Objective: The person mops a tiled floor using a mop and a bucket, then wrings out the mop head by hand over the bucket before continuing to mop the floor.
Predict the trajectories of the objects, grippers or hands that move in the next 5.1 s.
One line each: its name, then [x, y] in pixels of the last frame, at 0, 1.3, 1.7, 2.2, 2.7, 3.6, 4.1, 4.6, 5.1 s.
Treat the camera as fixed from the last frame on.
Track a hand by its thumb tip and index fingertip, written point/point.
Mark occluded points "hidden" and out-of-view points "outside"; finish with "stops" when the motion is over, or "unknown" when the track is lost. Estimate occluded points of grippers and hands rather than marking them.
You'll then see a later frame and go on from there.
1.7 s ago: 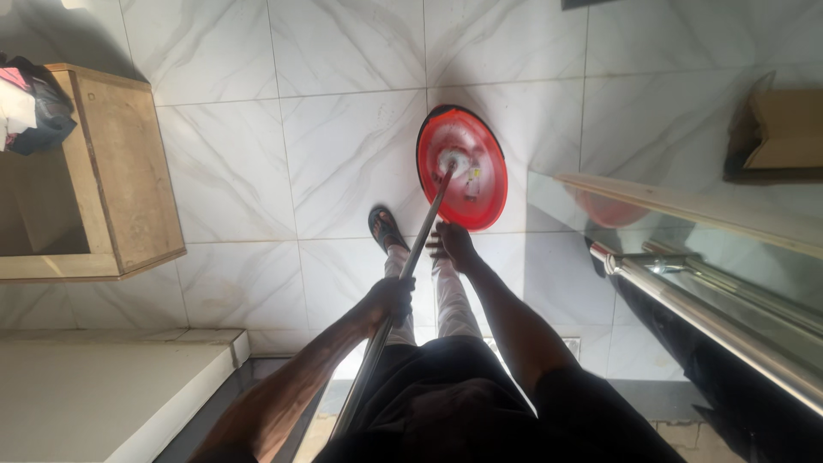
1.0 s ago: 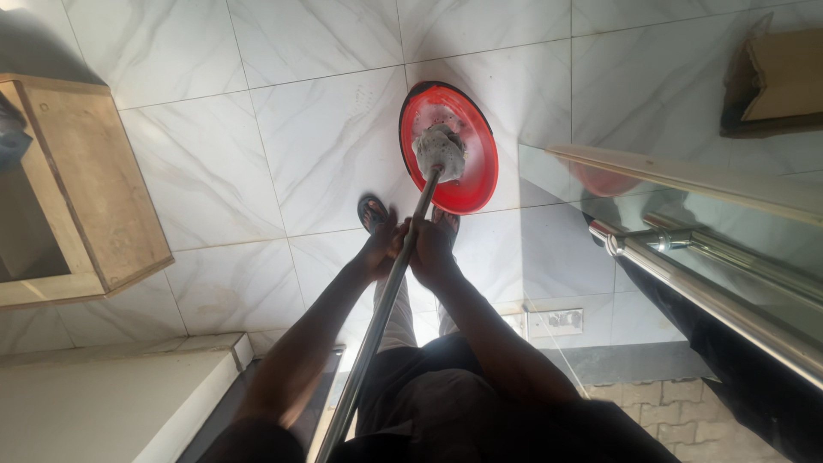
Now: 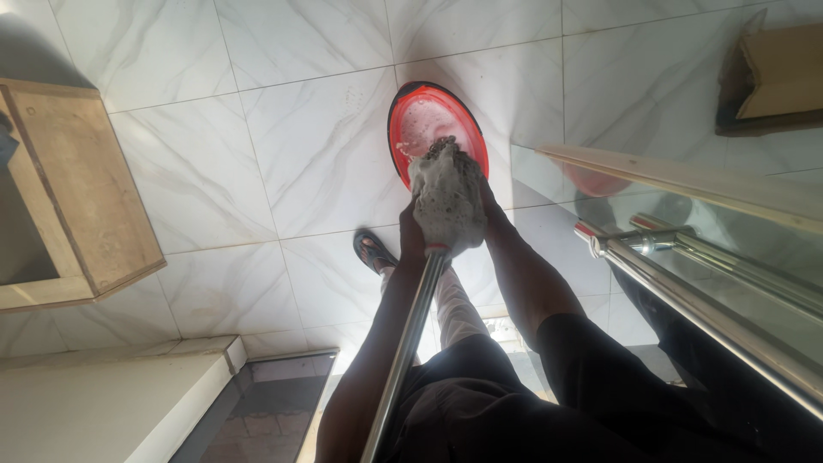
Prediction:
grey string mop with metal handle: [433, 264] [437, 271] [425, 249] [329, 125] outside outside outside outside outside
left hand: [421, 192]/[444, 183] [453, 200]/[446, 218] [437, 182]/[439, 191] [309, 15]/outside outside outside outside unknown
right hand: [455, 158]/[439, 157] [439, 146]/[434, 147] [473, 121]/[459, 137] outside outside outside outside outside outside

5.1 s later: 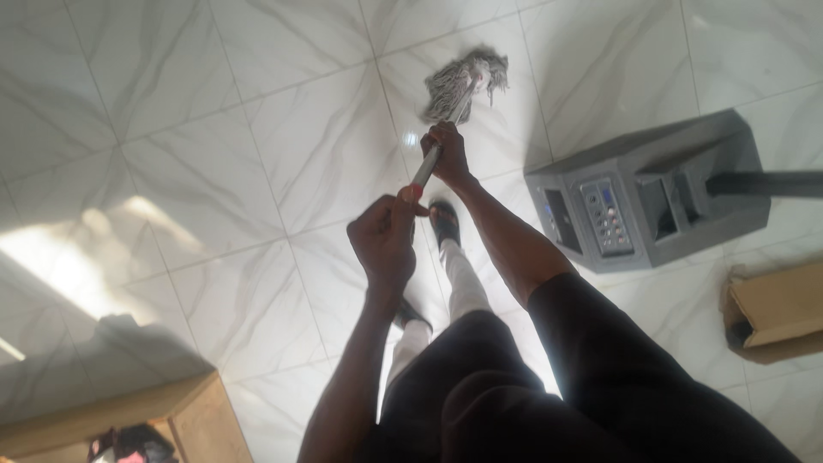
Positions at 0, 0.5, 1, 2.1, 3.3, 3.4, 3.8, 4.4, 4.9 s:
grey string mop with metal handle: [436, 147] [508, 82] [423, 68] [433, 182] [352, 253] [340, 228] [211, 158] [116, 171] [227, 138]
left hand: [406, 189]/[420, 206] [395, 41]/[408, 73] [329, 83]/[357, 116] [299, 222]/[323, 237] [180, 275]/[201, 276] [178, 238]/[202, 246] [65, 234]/[104, 250] [21, 263]/[62, 274] [70, 189]/[101, 208]
right hand: [430, 137]/[434, 140] [459, 112]/[466, 113] [388, 112]/[397, 117] [420, 200]/[423, 198] [344, 235]/[355, 233] [340, 207]/[351, 215] [252, 177]/[256, 181] [173, 196]/[183, 187] [268, 157]/[275, 160]

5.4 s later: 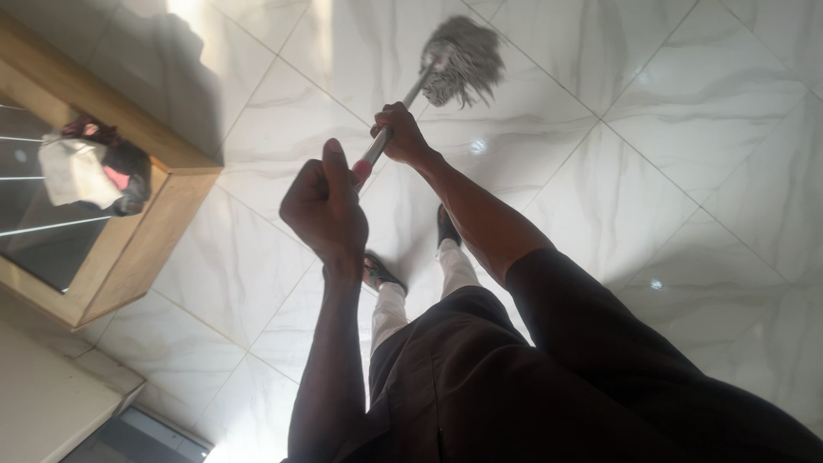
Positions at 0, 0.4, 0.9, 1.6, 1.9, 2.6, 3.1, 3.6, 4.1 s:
grey string mop with metal handle: [408, 102] [398, 186] [381, 224] [220, 182] [315, 224] [53, 242] [180, 292] [368, 366] [175, 352]
left hand: [332, 143]/[352, 188] [279, 202]/[291, 236] [231, 182]/[248, 214] outside/[20, 242] [131, 192]/[155, 218] outside outside [240, 368]/[250, 381] outside
right hand: [380, 133]/[382, 132] [381, 180]/[385, 180] [371, 211]/[370, 212] [239, 203]/[246, 201] [314, 226]/[319, 227] [119, 250]/[128, 249] [193, 280]/[202, 275] [357, 319]/[357, 317] [188, 326]/[191, 326]

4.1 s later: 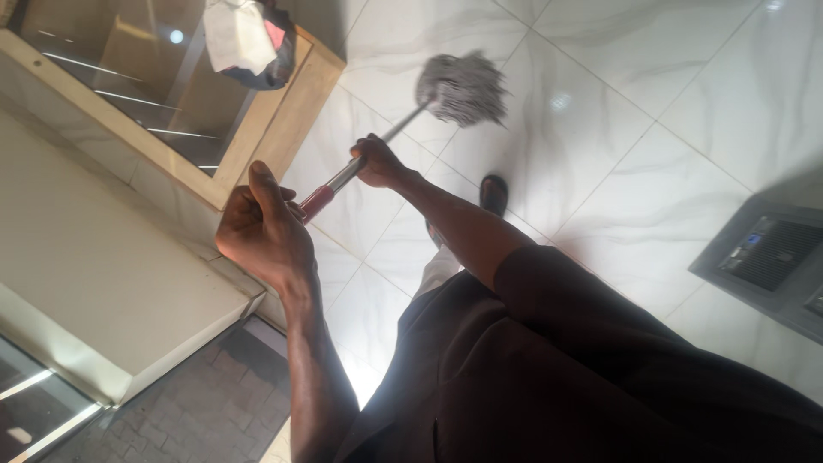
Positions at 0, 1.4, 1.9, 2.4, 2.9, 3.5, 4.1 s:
grey string mop with metal handle: [392, 132] [775, 237] [768, 285] outside [733, 307] [776, 225] [596, 208]
left hand: [261, 165]/[292, 206] outside outside outside outside outside [593, 127]/[571, 163]
right hand: [362, 165]/[365, 164] [668, 204]/[666, 205] [666, 242]/[665, 244] [721, 153]/[728, 157] [646, 248]/[648, 252] [652, 185]/[652, 184] [533, 186]/[538, 183]

